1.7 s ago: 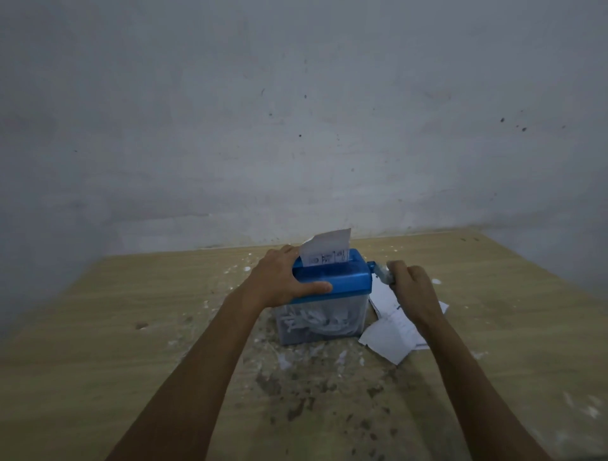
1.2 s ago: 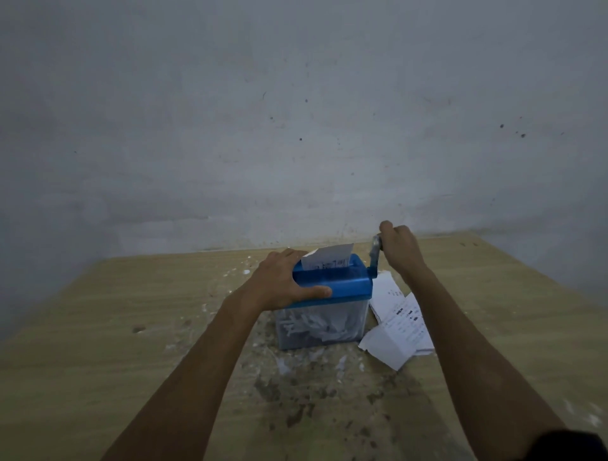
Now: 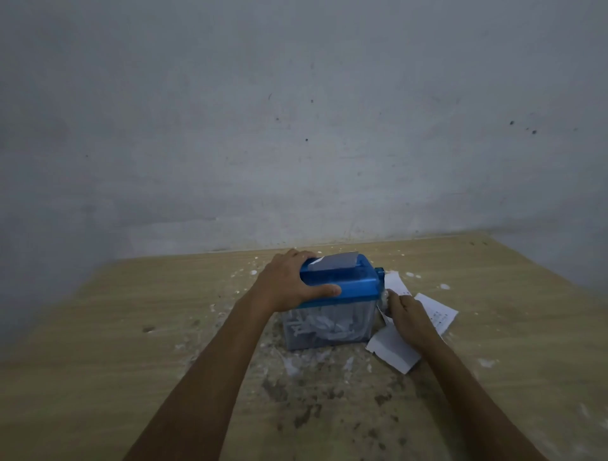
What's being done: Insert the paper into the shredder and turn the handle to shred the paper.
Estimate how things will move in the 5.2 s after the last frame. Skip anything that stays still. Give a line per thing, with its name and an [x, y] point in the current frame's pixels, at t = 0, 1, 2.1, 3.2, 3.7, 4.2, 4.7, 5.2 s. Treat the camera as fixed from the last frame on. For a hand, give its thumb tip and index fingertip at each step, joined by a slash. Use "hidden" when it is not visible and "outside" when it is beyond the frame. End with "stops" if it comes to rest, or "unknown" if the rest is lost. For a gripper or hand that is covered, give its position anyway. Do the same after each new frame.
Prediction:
blue manual paper shredder: [332, 302] [331, 303] [329, 312] stops
shredder crank handle: [384, 297] [379, 252] [384, 292] [380, 265] [388, 307] [396, 279] [380, 271] [386, 293]
paper strip with handwriting: [333, 262] [336, 264] [333, 276] hidden hidden hidden hidden hidden
left hand: [338, 287]/[317, 255] [337, 289]/[317, 254] [338, 299]/[316, 262] stops
right hand: [388, 295]/[385, 308] [387, 223]/[376, 251] [388, 294]/[385, 301] [384, 233]/[378, 258] [395, 315]/[394, 316] [402, 255]/[400, 279] [383, 250]/[382, 269] [390, 286]/[391, 303]

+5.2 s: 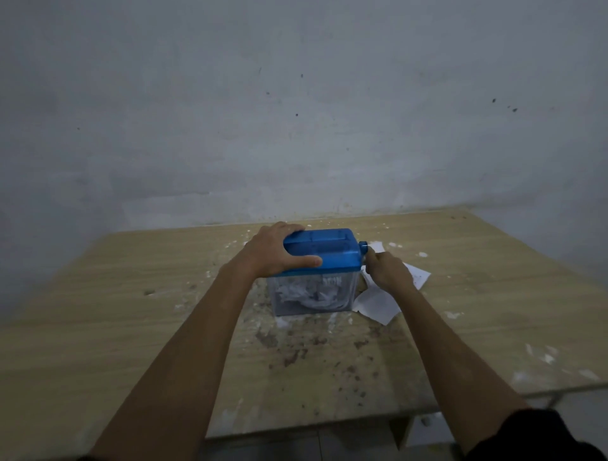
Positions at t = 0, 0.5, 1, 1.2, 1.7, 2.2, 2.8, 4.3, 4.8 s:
paper strip with dense writing: [385, 297] [392, 290] [392, 283] [393, 267] [366, 208] [319, 186] [312, 184] [310, 212] [315, 218]
left hand: [321, 259]/[304, 228] [318, 260]/[301, 231] [317, 259]/[300, 230] [321, 256]/[310, 229] [344, 207]/[334, 219] [299, 176]/[296, 188] [292, 180]/[296, 190] [293, 213]/[286, 220] [296, 213]/[288, 216]
right hand: [370, 251]/[372, 267] [375, 320]/[381, 295] [408, 296]/[403, 294] [418, 255]/[409, 258] [392, 162]/[370, 175] [340, 183]/[335, 181] [332, 180]/[326, 192] [370, 257]/[366, 263] [379, 256]/[377, 281]

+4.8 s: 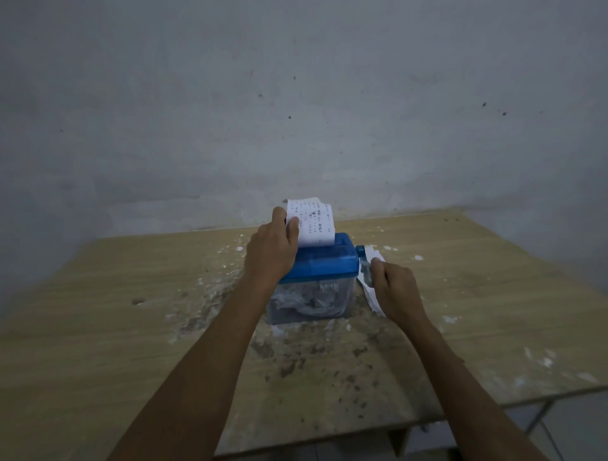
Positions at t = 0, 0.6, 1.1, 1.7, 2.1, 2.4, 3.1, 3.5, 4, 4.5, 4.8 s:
shredder crank handle: [366, 267] [370, 247] [362, 228] [362, 250] [364, 270] [370, 267] [371, 256] [370, 241] [361, 227] [362, 243] [363, 257]
left hand: [292, 218]/[283, 221] [298, 218]/[287, 223] [304, 222]/[290, 218] [304, 225]/[289, 218] [300, 223]/[287, 222] [303, 224]/[290, 224] [323, 248]/[297, 231] [324, 247]/[298, 228] [323, 247]/[299, 225] [325, 246]/[300, 228] [327, 245]/[303, 230]
right hand: [377, 261]/[375, 286] [389, 213]/[378, 249] [376, 193]/[367, 214] [355, 264]/[353, 267] [368, 268]/[373, 285] [378, 268]/[370, 284] [380, 252]/[377, 274] [384, 222]/[384, 245] [367, 202]/[358, 228] [356, 225]/[358, 238] [364, 268]/[364, 271]

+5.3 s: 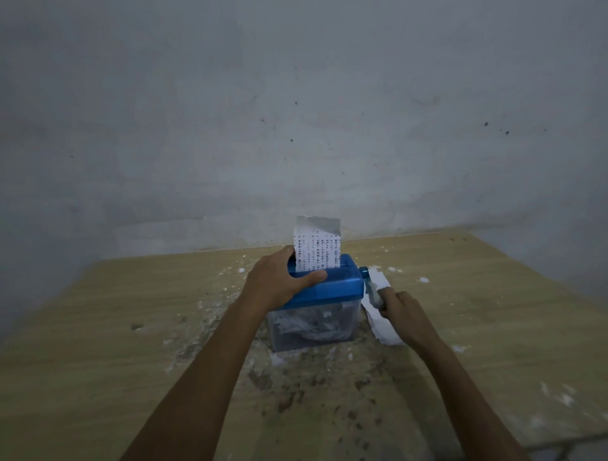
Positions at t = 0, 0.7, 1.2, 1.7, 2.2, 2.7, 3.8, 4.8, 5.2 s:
shredder crank handle: [372, 292] [365, 253] [357, 256] [365, 285] [370, 290] [363, 254] [367, 290] [362, 269] [367, 294]
paper strip with dense writing: [317, 245] [318, 249] [320, 251] [320, 255] [322, 258] [323, 260] [326, 265] hidden hidden
left hand: [325, 270]/[303, 251] [325, 271]/[308, 246] [325, 271]/[305, 255] [326, 270]/[303, 261] [326, 272]/[304, 260] [325, 273]/[304, 263] [324, 271]/[309, 257] stops
right hand: [382, 297]/[381, 304] [375, 227]/[370, 250] [361, 236]/[359, 255] [369, 294]/[371, 295] [385, 292]/[384, 307] [380, 232]/[375, 253] [373, 292]/[371, 297] [359, 257]/[361, 270] [374, 300]/[377, 301]

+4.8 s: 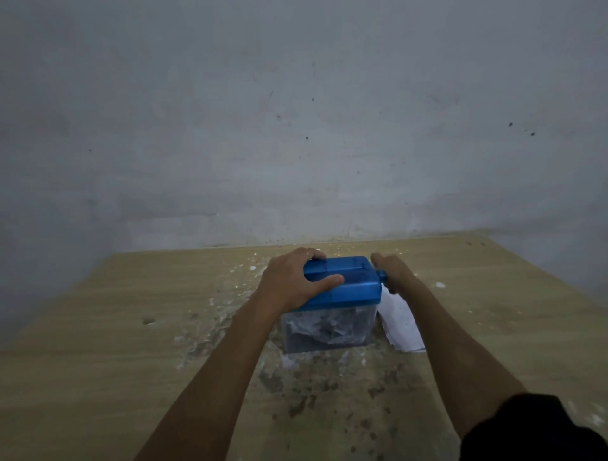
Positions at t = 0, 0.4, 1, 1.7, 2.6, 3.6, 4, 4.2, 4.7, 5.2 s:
shredder crank handle: [381, 273] [386, 299] [395, 273] [384, 279] stops
paper strip with sparse markings: [401, 319] [401, 319] [401, 319] [401, 319] [418, 316] [518, 327] [456, 296] [413, 267] [341, 211] [335, 210]
left hand: [339, 274]/[324, 255] [340, 273]/[324, 256] [342, 274]/[326, 257] [343, 273]/[326, 258] [340, 274]/[319, 256] [382, 255]/[376, 228] [374, 228]/[361, 243] [349, 214]/[349, 232] [320, 208]/[325, 213] [316, 217]/[322, 224]
right hand: [374, 259]/[376, 273] [389, 305]/[392, 305] [398, 255]/[400, 273] [386, 282]/[381, 285] [418, 320]/[427, 319] [432, 244]/[425, 246] [411, 210]/[413, 196] [396, 207]/[394, 203] [359, 176]/[355, 176] [353, 182]/[347, 190]

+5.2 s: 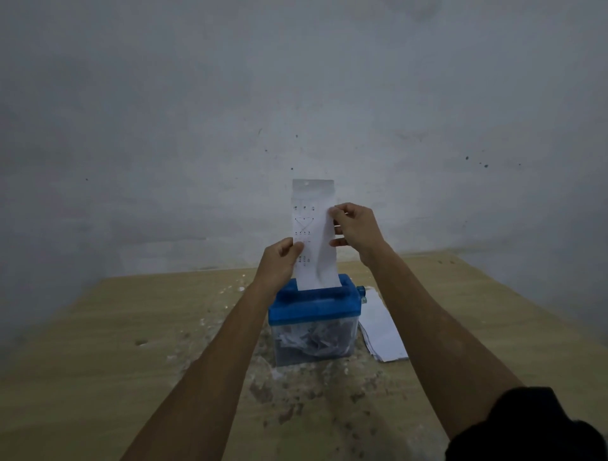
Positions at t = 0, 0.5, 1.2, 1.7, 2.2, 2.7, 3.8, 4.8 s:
shredder crank handle: [363, 297] [363, 297] [363, 297] [363, 297] [364, 298] [366, 311] [358, 270] [364, 303]
paper strip with sparse markings: [314, 235] [313, 229] [314, 239] [313, 244] [315, 266] [316, 268] [315, 257] [315, 269]
left hand: [301, 240]/[306, 246] [296, 241]/[302, 249] [297, 253]/[301, 260] [295, 254]/[298, 262] [294, 261]/[291, 271] [295, 260]/[289, 268] [306, 263]/[294, 263] [309, 271]/[294, 272]
right hand: [332, 209]/[328, 216] [331, 201]/[327, 210] [335, 211]/[330, 216] [330, 245]/[326, 249] [368, 293]/[360, 301] [377, 312]/[375, 331] [366, 242]/[358, 258] [364, 307]/[368, 313]

